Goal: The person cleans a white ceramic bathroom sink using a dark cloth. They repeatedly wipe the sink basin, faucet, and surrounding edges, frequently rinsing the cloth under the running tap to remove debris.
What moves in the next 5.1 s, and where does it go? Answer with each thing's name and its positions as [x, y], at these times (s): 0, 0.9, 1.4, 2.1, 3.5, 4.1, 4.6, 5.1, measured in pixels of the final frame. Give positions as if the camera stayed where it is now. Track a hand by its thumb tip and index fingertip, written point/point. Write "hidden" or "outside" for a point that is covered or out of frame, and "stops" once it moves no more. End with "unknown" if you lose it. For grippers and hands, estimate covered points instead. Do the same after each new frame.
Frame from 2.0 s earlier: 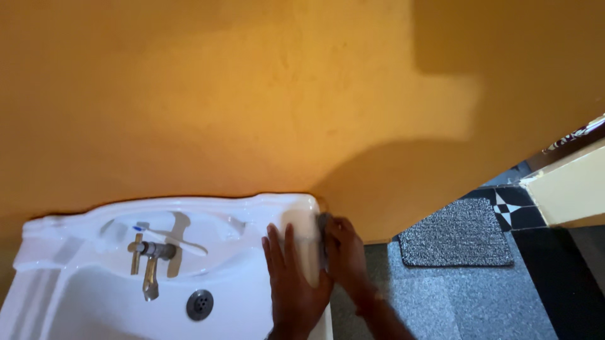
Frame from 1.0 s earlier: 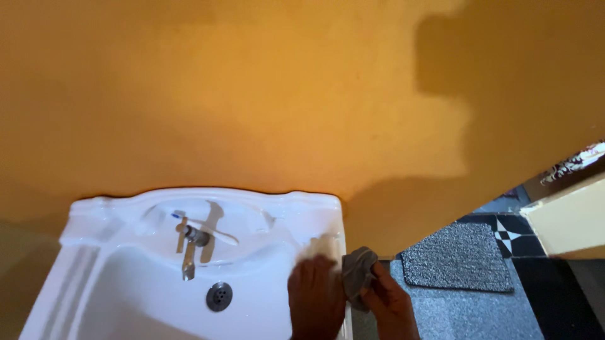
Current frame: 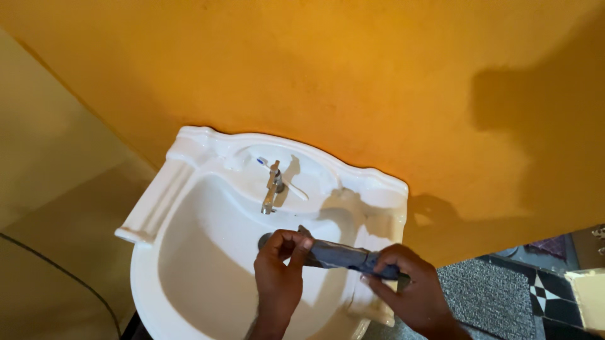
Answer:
dark grey checked cloth: [344, 257] [297, 277] [325, 252] [411, 284] [410, 207] [412, 197] [406, 203] [411, 197]
left hand: [308, 240]/[304, 242] [265, 289]/[265, 259] [238, 269]/[252, 246] [327, 262]/[331, 264] [406, 215]/[402, 206] [399, 208]/[402, 196] [400, 205]/[401, 194] [403, 204]/[404, 191]
right hand: [367, 279]/[379, 271] [329, 264]/[326, 263] [399, 234]/[395, 234] [469, 267]/[479, 273] [403, 218]/[401, 219] [413, 205]/[409, 208] [407, 206]/[403, 211] [409, 199]/[408, 204]

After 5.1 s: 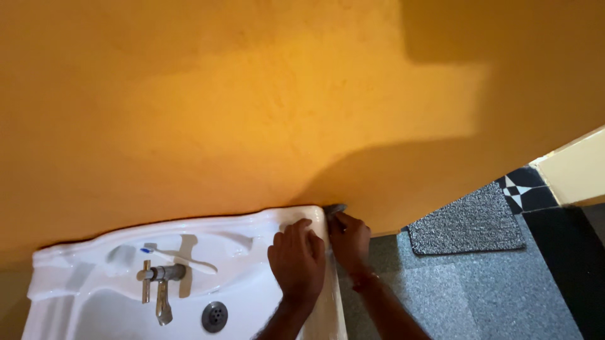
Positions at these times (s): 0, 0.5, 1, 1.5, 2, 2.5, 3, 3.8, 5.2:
right hand: [331, 215]/[333, 219] [332, 215]/[332, 219] [336, 218]/[337, 223] [334, 218]/[334, 223] [333, 218]/[332, 220] [335, 227]/[333, 229] [331, 223]/[329, 223] [333, 215]/[332, 220] [336, 219]/[335, 219]

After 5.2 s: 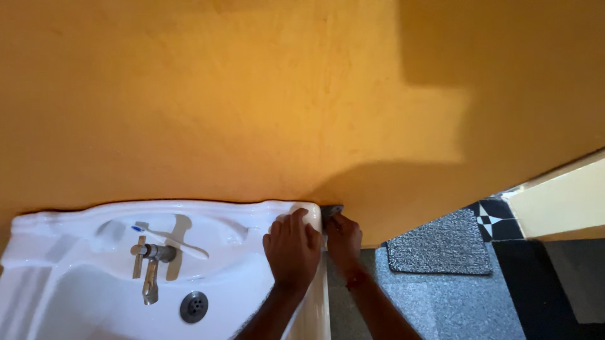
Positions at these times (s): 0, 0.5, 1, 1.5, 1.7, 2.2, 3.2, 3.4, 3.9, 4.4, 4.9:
dark grey checked cloth: [330, 212] [312, 232] [203, 336] outside outside outside outside [191, 333] [188, 329] [187, 330] [181, 335]
left hand: [309, 228]/[304, 211] [285, 262]/[285, 249] outside/[186, 324] outside outside [143, 338]/[164, 333] [191, 309]/[196, 302] [192, 309]/[199, 299] [186, 313]/[197, 297] [181, 311]/[192, 301] [185, 300]/[190, 300]
right hand: [329, 220]/[327, 220] [326, 227]/[314, 212] [211, 325]/[186, 296] outside outside/[182, 331] [139, 278]/[169, 238] [191, 304]/[192, 299] [196, 300]/[201, 292] [205, 295]/[209, 284] [209, 286]/[211, 278] [180, 309]/[189, 287]

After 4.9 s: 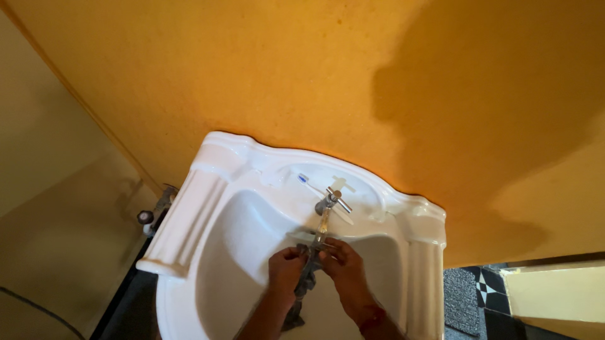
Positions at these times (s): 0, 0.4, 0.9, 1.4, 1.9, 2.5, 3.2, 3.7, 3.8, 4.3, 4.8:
dark grey checked cloth: [305, 278] [301, 278] [316, 273] [306, 246] [310, 253] [318, 270] [330, 294] [326, 261] [311, 265] [314, 279] hidden
left hand: [307, 251]/[309, 253] [304, 250]/[311, 257] [292, 253]/[305, 251] [316, 259]/[316, 252] [316, 256]/[295, 247] [345, 200]/[322, 195] [327, 213]/[312, 201] [278, 252]/[293, 261] [283, 241]/[307, 253] [316, 253]/[319, 268] [312, 236]/[314, 262]
right hand: [322, 255]/[322, 241] [315, 264]/[311, 250] [337, 261]/[321, 260] [314, 242]/[304, 245] [313, 239]/[305, 245] [296, 252]/[289, 246] [317, 262]/[309, 268] [321, 219]/[318, 251] [314, 229]/[300, 249] [307, 297]/[339, 230] [347, 268]/[338, 257]

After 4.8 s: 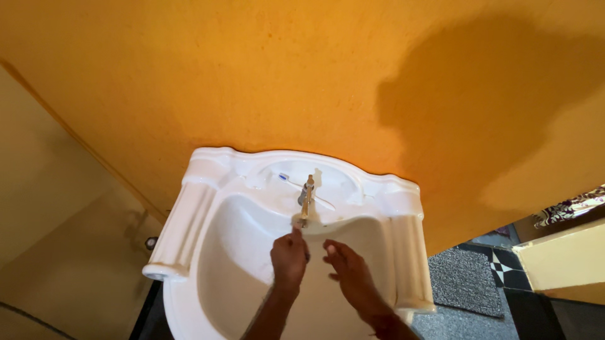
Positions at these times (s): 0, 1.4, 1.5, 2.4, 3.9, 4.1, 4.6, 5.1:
dark grey checked cloth: hidden [316, 218] [321, 213] [385, 255] [428, 287] [489, 282] [431, 266] [458, 249]
left hand: [298, 227]/[305, 251] [249, 261]/[266, 262] [253, 260]/[268, 261] [375, 258]/[371, 247] [394, 250]/[391, 248] [398, 249]/[396, 251] [429, 264]/[421, 263] [412, 232]/[406, 230]
right hand: [331, 249]/[326, 243] [308, 174]/[321, 207] [312, 177]/[321, 209] [393, 254]/[380, 242] [469, 273]/[460, 274] [499, 260]/[484, 259] [444, 273]/[438, 264] [484, 246]/[474, 243]

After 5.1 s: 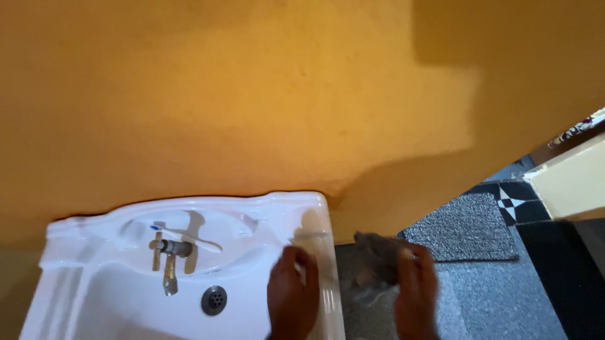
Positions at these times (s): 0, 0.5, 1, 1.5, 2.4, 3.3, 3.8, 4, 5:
dark grey checked cloth: [376, 263] [340, 208] [342, 212] [344, 227] [339, 216] [342, 224] [339, 217] stops
left hand: [309, 260]/[303, 258] [314, 225]/[307, 219] stops
right hand: [405, 253]/[395, 250] [338, 236]/[341, 229] [343, 228]/[343, 225] [346, 239]/[348, 227] [343, 235]/[346, 224] [341, 235]/[340, 224] [338, 226]/[340, 229] stops

